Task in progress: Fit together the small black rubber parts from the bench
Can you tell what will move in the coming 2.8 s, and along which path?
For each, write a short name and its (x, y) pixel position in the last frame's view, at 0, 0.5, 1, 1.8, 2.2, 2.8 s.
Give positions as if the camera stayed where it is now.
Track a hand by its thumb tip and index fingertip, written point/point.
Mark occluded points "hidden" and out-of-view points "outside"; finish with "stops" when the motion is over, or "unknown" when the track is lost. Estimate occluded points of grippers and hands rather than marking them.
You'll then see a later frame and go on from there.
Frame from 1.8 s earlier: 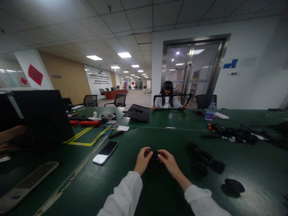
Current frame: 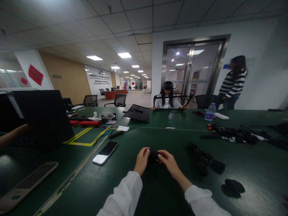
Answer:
small black rubber cap: (151, 155) (150, 156) (149, 155) (149, 155) (149, 154) (149, 149)
small black rubber sleeve: (156, 155) (157, 155) (157, 154) (156, 153) (157, 153) (169, 149)
left hand: (148, 150)/(150, 149) (151, 162)/(153, 150) (152, 160)/(151, 149) (152, 158)/(153, 148) (153, 158)/(152, 149) (149, 150)/(149, 147)
right hand: (159, 155)/(157, 152) (159, 154)/(158, 151) (160, 153)/(159, 151) (160, 155)/(159, 149) (160, 156)/(158, 148) (170, 149)/(172, 146)

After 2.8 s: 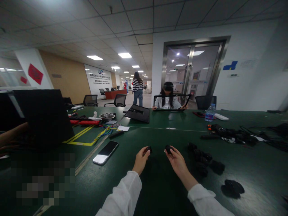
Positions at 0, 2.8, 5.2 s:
small black rubber cap: (149, 149) (221, 155) hidden
small black rubber sleeve: (169, 149) (224, 155) hidden
left hand: (149, 150)/(149, 147) (152, 154)/(153, 152) (152, 154)/(153, 152)
right hand: (170, 150)/(172, 146) (216, 156)/(219, 154) (221, 159)/(217, 153)

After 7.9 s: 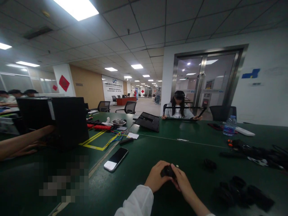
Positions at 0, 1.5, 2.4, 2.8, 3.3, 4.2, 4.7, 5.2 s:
left hand: (171, 179)/(171, 166) (167, 175)/(167, 163) (164, 165)/(162, 161) (161, 163)/(162, 162) (161, 162)/(162, 162) (164, 167)/(163, 161) (163, 163)/(164, 163) (165, 169)/(165, 162)
right hand: (172, 164)/(169, 170) (171, 165)/(169, 165) (168, 170)/(166, 164) (170, 169)/(168, 166) (171, 168)/(170, 165) (170, 169)/(168, 166) (169, 169)/(167, 167) (172, 167)/(169, 165)

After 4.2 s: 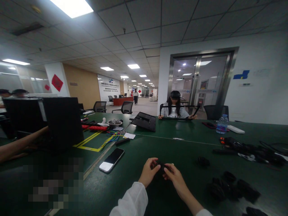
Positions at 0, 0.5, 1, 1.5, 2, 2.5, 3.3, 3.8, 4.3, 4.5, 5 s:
left hand: (160, 166)/(158, 160) (159, 162)/(160, 162) (161, 167)/(161, 161) (161, 168)/(161, 165) (161, 175)/(161, 163) (162, 171)/(161, 163) (161, 174)/(160, 162) (160, 168)/(161, 163) (162, 174)/(160, 161) (162, 172)/(160, 163) (161, 169)/(161, 167)

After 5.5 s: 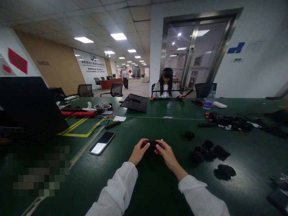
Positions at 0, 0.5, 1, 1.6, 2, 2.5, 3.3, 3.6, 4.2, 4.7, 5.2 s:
small black rubber cap: (148, 145) (147, 145) (145, 143) (143, 141) (144, 141) (146, 142) (168, 137) (197, 134) (197, 140) (203, 141) hidden
small black rubber sleeve: (153, 145) (153, 145) (156, 143) (161, 143) (164, 142) (163, 141) (173, 135) (202, 133) (200, 139) (207, 141) (210, 143)
left hand: (149, 143)/(150, 141) (146, 141)/(149, 142) (143, 139)/(146, 140) (140, 138)/(144, 137) (141, 138)/(144, 137) (144, 140)/(146, 137) (148, 143)/(149, 138) stops
right hand: (157, 145)/(155, 141) (158, 144)/(156, 141) (161, 141)/(159, 140) (165, 139)/(163, 140) (167, 139)/(165, 140) (166, 139)/(162, 139) (176, 130)/(173, 131) (193, 131)/(198, 131) (194, 138)/(198, 138) (204, 144)/(203, 136) (207, 142)/(209, 136)

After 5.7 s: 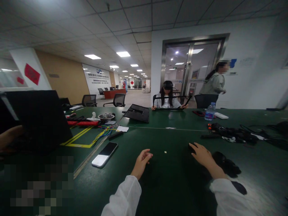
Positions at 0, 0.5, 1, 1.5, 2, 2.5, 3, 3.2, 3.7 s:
black rubber two-piece fitting: (192, 148) (192, 149) (178, 145) (155, 159) (153, 159) (157, 160) (159, 160) stops
left hand: (150, 154)/(150, 150) (149, 154)/(150, 150) (150, 155)/(150, 151) (156, 164)/(156, 153) (154, 164)/(155, 153) (158, 166)/(159, 155) (162, 165)/(161, 157) (162, 164)/(160, 157) (160, 158)/(159, 159)
right hand: (194, 152)/(190, 143) (193, 153)/(191, 150) (177, 147)/(177, 142) (161, 156)/(159, 154) (160, 156)/(157, 156) (162, 153)/(160, 158) (163, 152)/(160, 159) stops

